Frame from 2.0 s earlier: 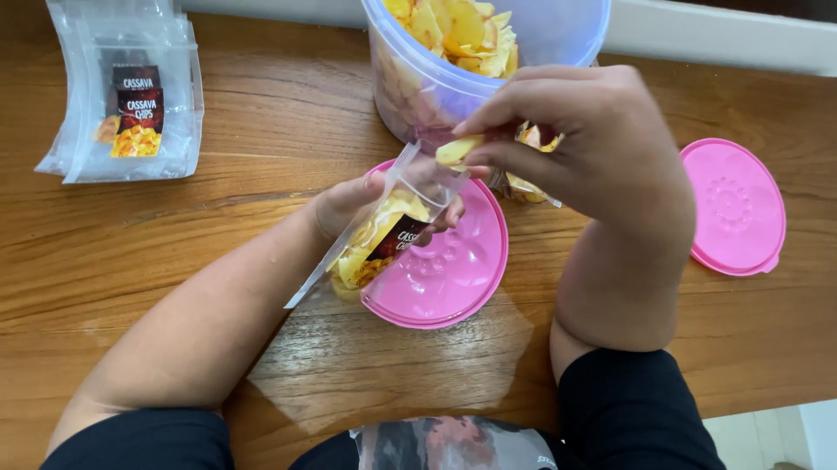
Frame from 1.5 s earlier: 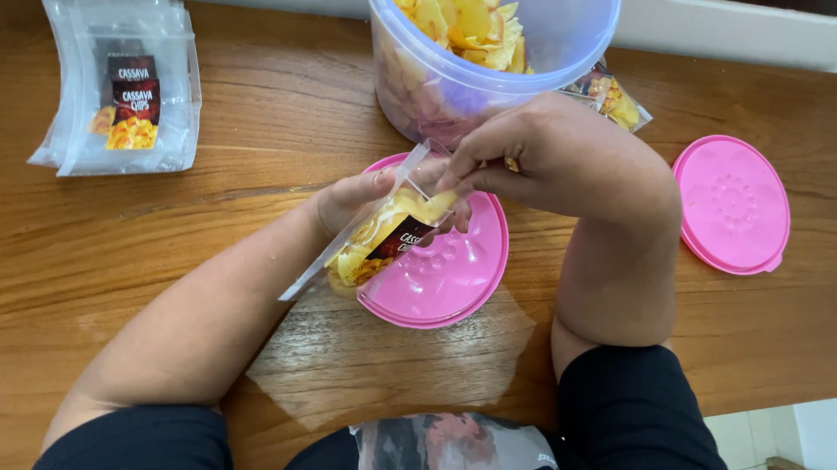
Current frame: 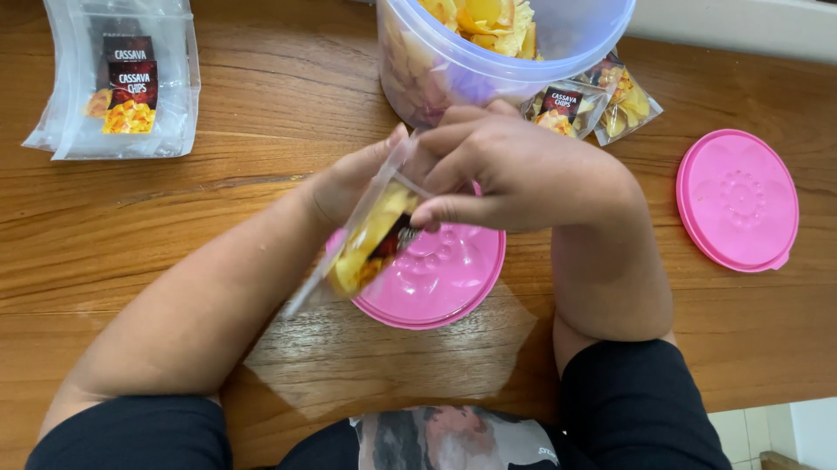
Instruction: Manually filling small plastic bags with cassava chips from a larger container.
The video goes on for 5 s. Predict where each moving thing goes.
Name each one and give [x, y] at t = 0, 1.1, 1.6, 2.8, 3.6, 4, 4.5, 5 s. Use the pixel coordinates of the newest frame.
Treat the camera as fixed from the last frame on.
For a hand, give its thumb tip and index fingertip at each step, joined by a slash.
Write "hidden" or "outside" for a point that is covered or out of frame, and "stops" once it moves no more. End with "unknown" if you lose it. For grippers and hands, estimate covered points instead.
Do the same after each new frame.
clear cassava chips bag, partly filled: [370, 235] [393, 207] [420, 255] [420, 252] [414, 226] [418, 230] [409, 236] [405, 234]
small curled cassava chip: hidden hidden hidden [511, 1] [486, 97] [470, 166] hidden hidden
left hand: [404, 131]/[465, 177] [388, 154]/[450, 185] [438, 215]/[497, 233] [437, 212]/[501, 227] [416, 175]/[493, 183] [419, 170]/[494, 193] [416, 163]/[468, 215] [425, 159]/[462, 222]
right hand: [415, 228]/[438, 223] [438, 201]/[425, 183] [536, 9]/[514, 11] [504, 7]/[515, 19] [511, 92]/[512, 91] [482, 150]/[473, 166] [436, 171]/[420, 170] [441, 163]/[444, 178]

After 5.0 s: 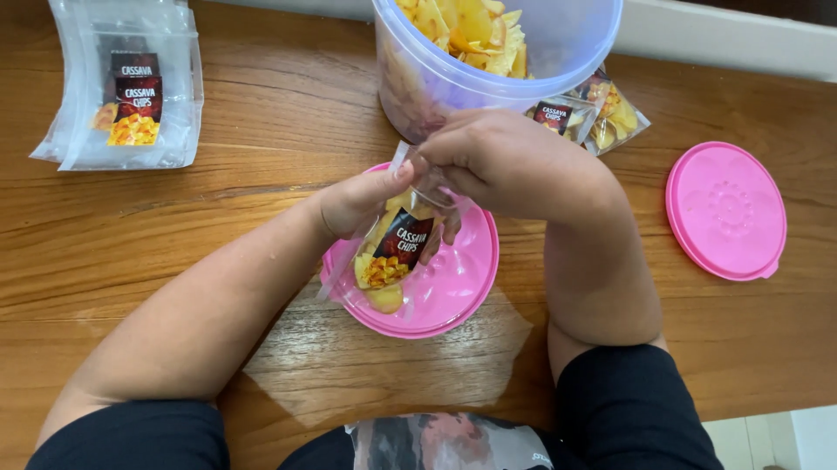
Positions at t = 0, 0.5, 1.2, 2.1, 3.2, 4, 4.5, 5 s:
clear cassava chips bag, partly filled: [398, 240] [396, 252] [414, 226] stops
round container with pink lid: [411, 249] [400, 261] stops
large flat cassava chip: hidden hidden hidden hidden hidden [481, 29] [497, 20] hidden
left hand: [416, 168]/[453, 229] [423, 195]/[434, 240] [406, 175]/[472, 177] [411, 170]/[475, 178] [412, 175]/[473, 179] stops
right hand: [432, 172]/[435, 186] [451, 203]/[445, 221] [466, 50]/[466, 58] [466, 114]/[476, 107] [491, 24]/outside [508, 9]/[512, 28] [522, 19]/[528, 23] [449, 52]/[468, 47]

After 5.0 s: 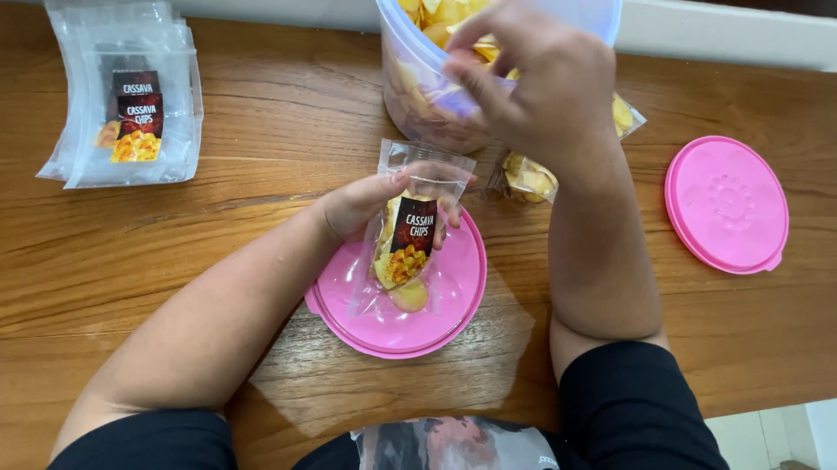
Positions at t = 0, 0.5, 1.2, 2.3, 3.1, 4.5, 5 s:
large translucent tub of chips: [484, 65] [494, 73] [504, 76] [490, 65] stops
yellow cassava chip: hidden hidden hidden [543, 18] [487, 129] [516, 18] hidden
left hand: [406, 181]/[469, 181] [412, 176]/[465, 186] [409, 179]/[471, 181] [411, 182]/[472, 182] [411, 195]/[477, 185] [414, 201]/[483, 199] [416, 198]/[482, 199]
right hand: [440, 58]/[458, 52] [456, 174]/[466, 141] [477, 152]/[505, 142] [518, 13]/[546, 25] [494, 120]/[466, 119] [514, 20]/[540, 31] [480, 74]/[513, 111]

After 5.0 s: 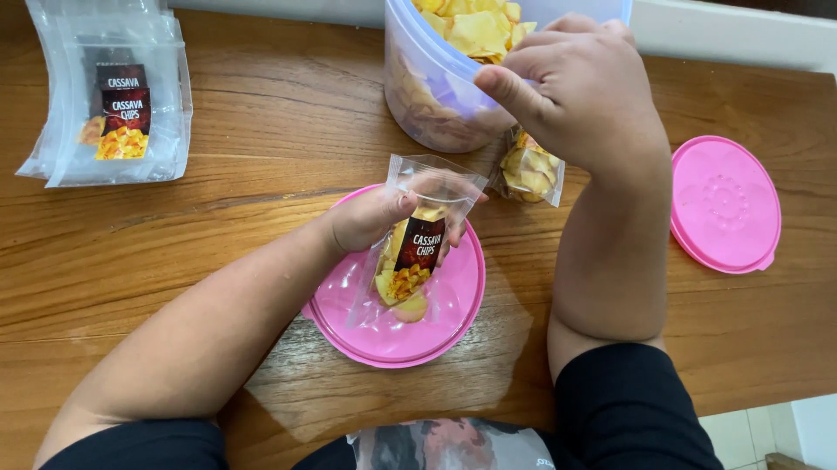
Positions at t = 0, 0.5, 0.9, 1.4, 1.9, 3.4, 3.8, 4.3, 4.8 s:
large translucent tub of chips: [490, 63] [494, 62] [505, 60] [505, 64] [512, 67] [506, 64] [530, 61] [528, 68] [527, 86]
right hand: [481, 72]/[513, 110] [485, 73]/[505, 98] [489, 82]/[483, 91] [484, 91]/[512, 122] [469, 143]/[491, 125] [486, 75]/[486, 81] [484, 111]/[514, 146] [486, 128]/[507, 151] [502, 128]/[526, 165]

